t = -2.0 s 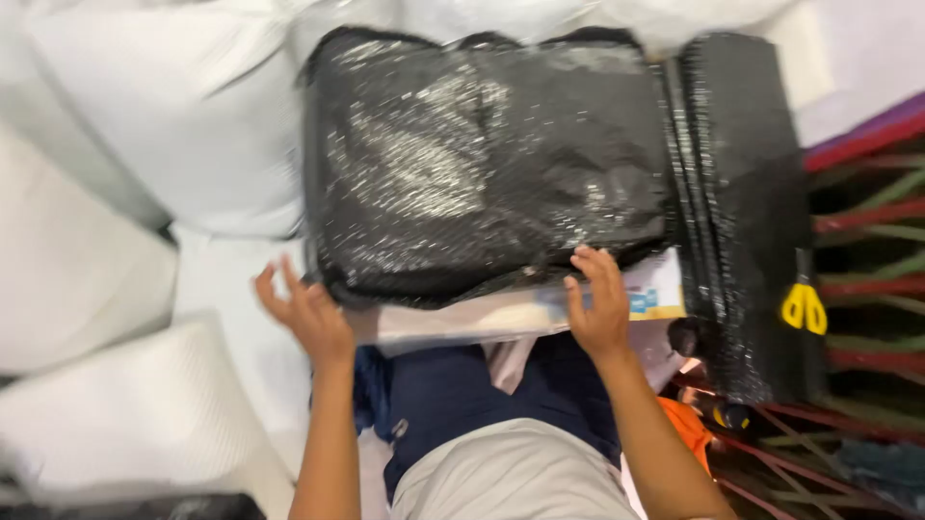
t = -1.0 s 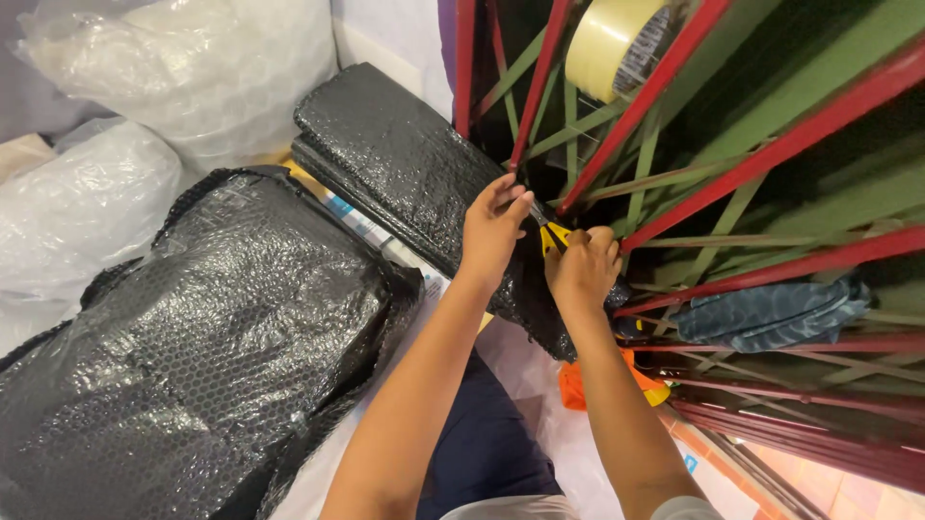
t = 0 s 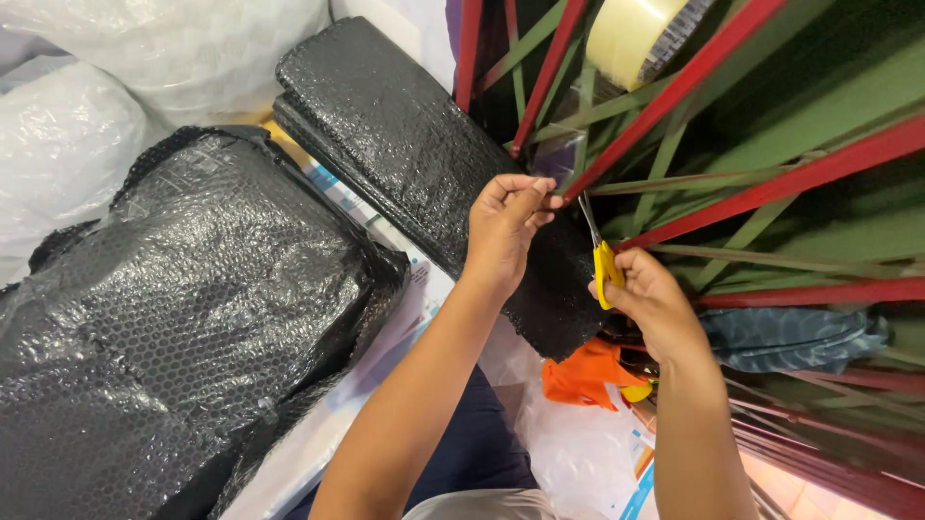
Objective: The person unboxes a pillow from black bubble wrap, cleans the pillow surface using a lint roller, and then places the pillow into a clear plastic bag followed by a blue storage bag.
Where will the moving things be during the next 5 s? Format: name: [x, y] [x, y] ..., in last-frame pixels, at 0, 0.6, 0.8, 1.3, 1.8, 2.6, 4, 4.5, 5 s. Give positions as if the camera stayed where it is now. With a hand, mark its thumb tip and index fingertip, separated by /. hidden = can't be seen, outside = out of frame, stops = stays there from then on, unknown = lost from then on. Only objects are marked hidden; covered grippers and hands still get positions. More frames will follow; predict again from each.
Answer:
black bubble-wrapped pillow package: [173, 332] [173, 332] [173, 332] [173, 332] [173, 332] [173, 332] [129, 373] [54, 450] [54, 450]
yellow-handled scissors: [601, 257] [587, 254] [586, 252] [585, 247] [590, 242] [536, 226] [498, 276] stops
piece of clear tape: [561, 166] [542, 203] [540, 204] [534, 207] [538, 215] [382, 347] [210, 507] outside outside
left hand: [544, 183]/[534, 182] [534, 202]/[523, 200] [531, 205]/[521, 200] [533, 210]/[518, 201] [535, 213]/[515, 199] [378, 344]/[363, 325] [166, 513]/outside outside outside
right hand: [597, 289]/[603, 272] [598, 283]/[599, 266] [596, 282]/[596, 264] [599, 272]/[599, 257] [607, 262]/[611, 258] [547, 246]/[560, 226] [216, 507]/[212, 501] outside outside

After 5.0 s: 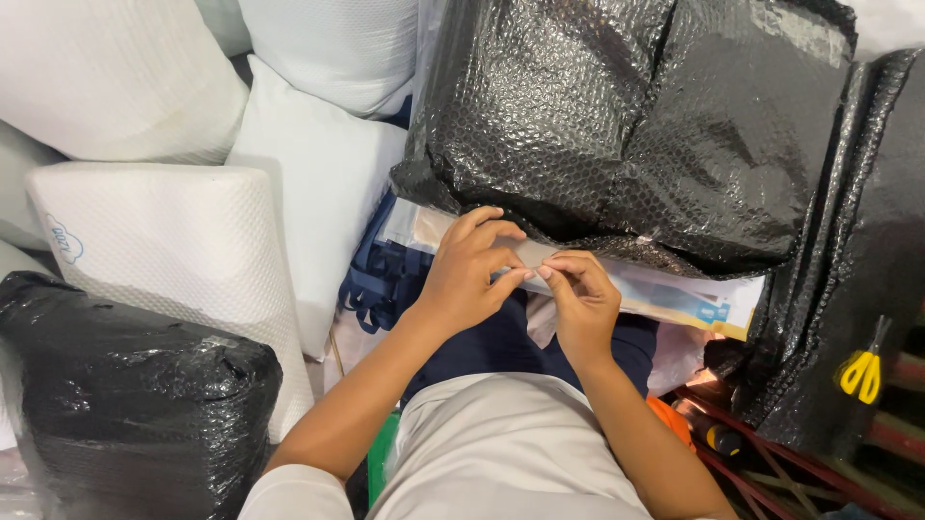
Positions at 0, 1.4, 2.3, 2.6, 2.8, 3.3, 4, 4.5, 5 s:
piece of clear tape: [532, 270] [534, 223] [523, 195] [522, 197] [523, 197] hidden hidden hidden hidden
left hand: [530, 270]/[518, 270] [521, 190]/[500, 192] [518, 186]/[500, 186] [518, 201]/[506, 178] [514, 202]/[510, 171] [512, 206]/[506, 176] [494, 214]/[488, 189] [444, 244]/[399, 214] [431, 134]/[414, 114]
right hand: [542, 267]/[548, 264] [544, 222]/[549, 219] [528, 197]/[532, 195] [527, 195]/[532, 189] [527, 195]/[531, 186] [530, 189]/[560, 168] [602, 235]/[609, 231] [692, 308]/[718, 308] [798, 215]/[793, 210]

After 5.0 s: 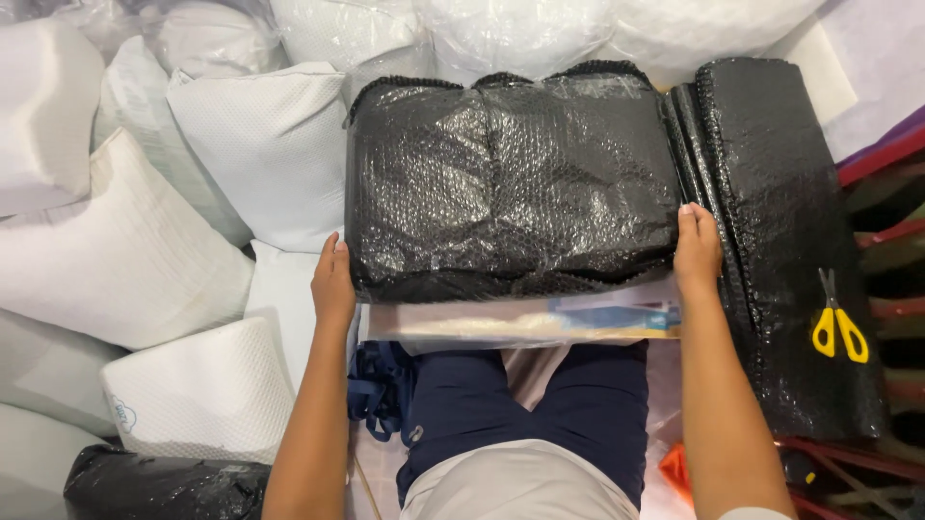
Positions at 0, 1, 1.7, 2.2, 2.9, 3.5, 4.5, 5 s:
black bubble-wrapped pillow package: [513, 185] [512, 149] [496, 224] [508, 233] [429, 263] [174, 403] [185, 435] [189, 436]
left hand: [342, 242]/[337, 234] [300, 117]/[331, 127] [310, 242]/[343, 248] [337, 302]/[312, 301] [242, 375]/[218, 379] outside [336, 460]/[335, 416] [351, 406]/[336, 398]
right hand: [685, 206]/[689, 204] [717, 82]/[702, 89] [727, 216]/[696, 214] [663, 219]/[664, 205] [608, 261]/[615, 233] [387, 374]/[390, 342] [420, 409]/[408, 390] [424, 399]/[415, 383]

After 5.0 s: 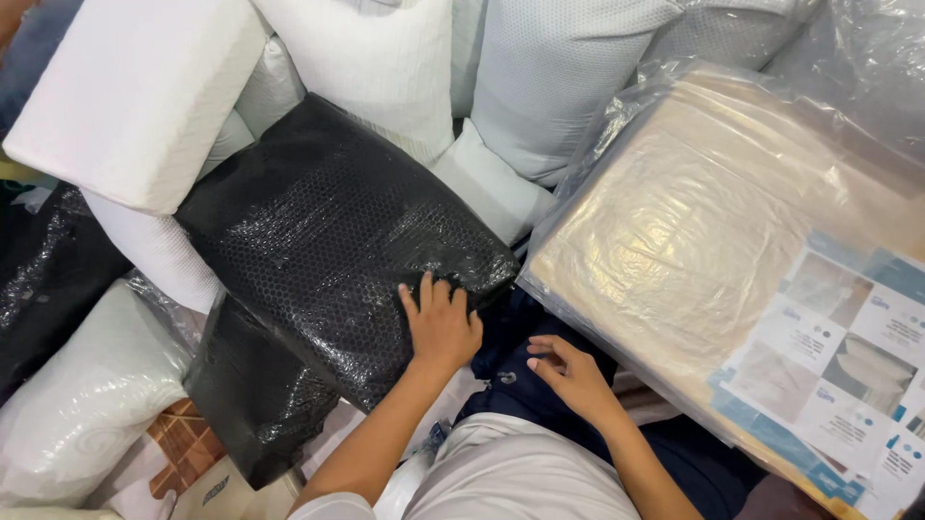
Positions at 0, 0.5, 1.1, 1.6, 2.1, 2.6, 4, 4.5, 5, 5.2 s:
black bubble-wrapped pillow package: [344, 246] [331, 236] [343, 222] stops
white contour foam pillow: outside outside outside outside [543, 22] [726, 198] [765, 255] stops
left hand: [469, 316]/[462, 301] [503, 285]/[494, 277] outside/[408, 15] outside [552, 248]/[552, 210] [660, 471]/[649, 440] [577, 216]/[569, 187] [605, 222]/[613, 188] [724, 223]/[732, 189] [716, 219]/[730, 188]
right hand: [531, 359]/[529, 339] [579, 277]/[589, 254] [556, 231]/[556, 215] [579, 248]/[578, 237] [696, 193]/[657, 178] outside/[896, 356] [875, 380]/outside [873, 378]/[924, 379] [904, 306]/outside [892, 224]/[918, 208]

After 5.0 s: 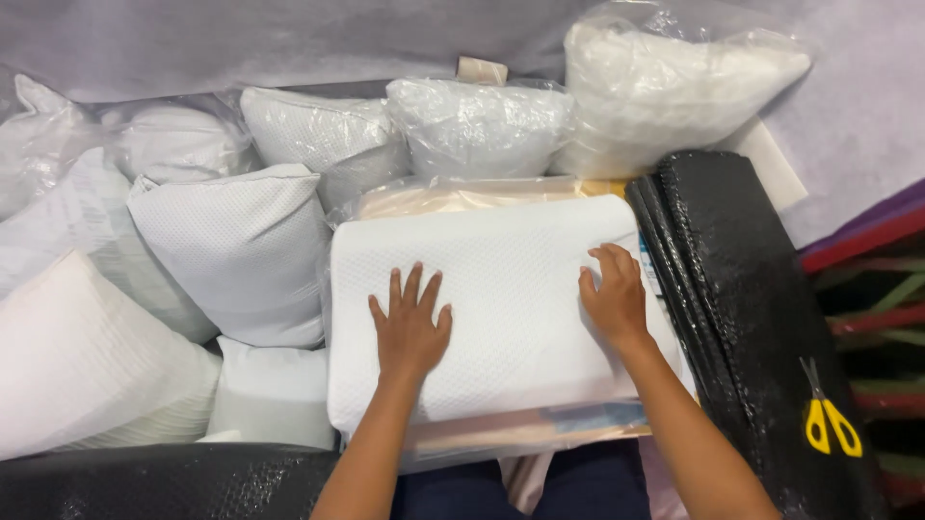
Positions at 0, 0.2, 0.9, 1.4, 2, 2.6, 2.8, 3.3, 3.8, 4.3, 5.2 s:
lint roller: [484, 71] [484, 71] [488, 72] [485, 75] [490, 122] [631, 280] [636, 285] [440, 329] [616, 293] [353, 354] [547, 286]
left hand: [448, 308]/[437, 277] [443, 307]/[437, 276] [445, 310]/[435, 269] [442, 310]/[433, 270] [444, 303]/[434, 265] [450, 302]/[439, 268] [401, 313]/[389, 295] [368, 349]/[347, 326] [340, 341]/[328, 325] [318, 368]/[315, 340] [331, 346]/[330, 324]
right hand: [587, 271]/[591, 255] [544, 224]/[546, 207] [521, 80]/[517, 70] [524, 86]/[514, 76] [517, 144]/[520, 140] [633, 324]/[651, 306] [631, 332]/[640, 318] [463, 373]/[467, 354] [613, 336]/[618, 329] [371, 390]/[377, 370] [548, 330]/[553, 327]

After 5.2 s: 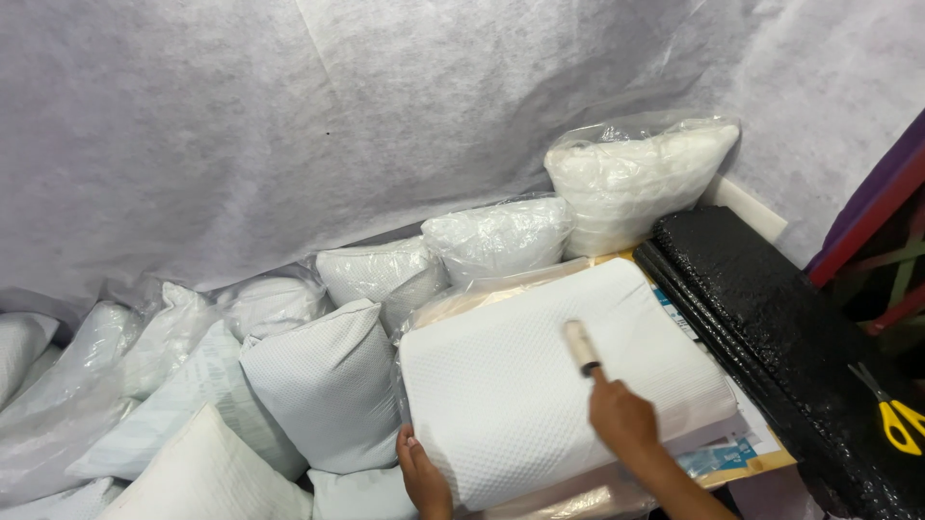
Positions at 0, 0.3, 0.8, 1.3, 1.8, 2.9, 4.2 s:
lint roller: [582, 350] [440, 430] [688, 314] [430, 400] [632, 283] [646, 271] [478, 360]
left hand: [408, 443]/[404, 426] [396, 443]/[381, 425] [445, 427]/[438, 409] [437, 438]/[415, 420] [437, 437]/[426, 417] [437, 437]/[430, 421] [414, 445]/[400, 428]
right hand: [596, 389]/[601, 387] [476, 463]/[465, 439] [698, 353]/[706, 350] [460, 433]/[452, 410] [644, 316]/[653, 309] [653, 298]/[663, 299] [504, 401]/[502, 388]

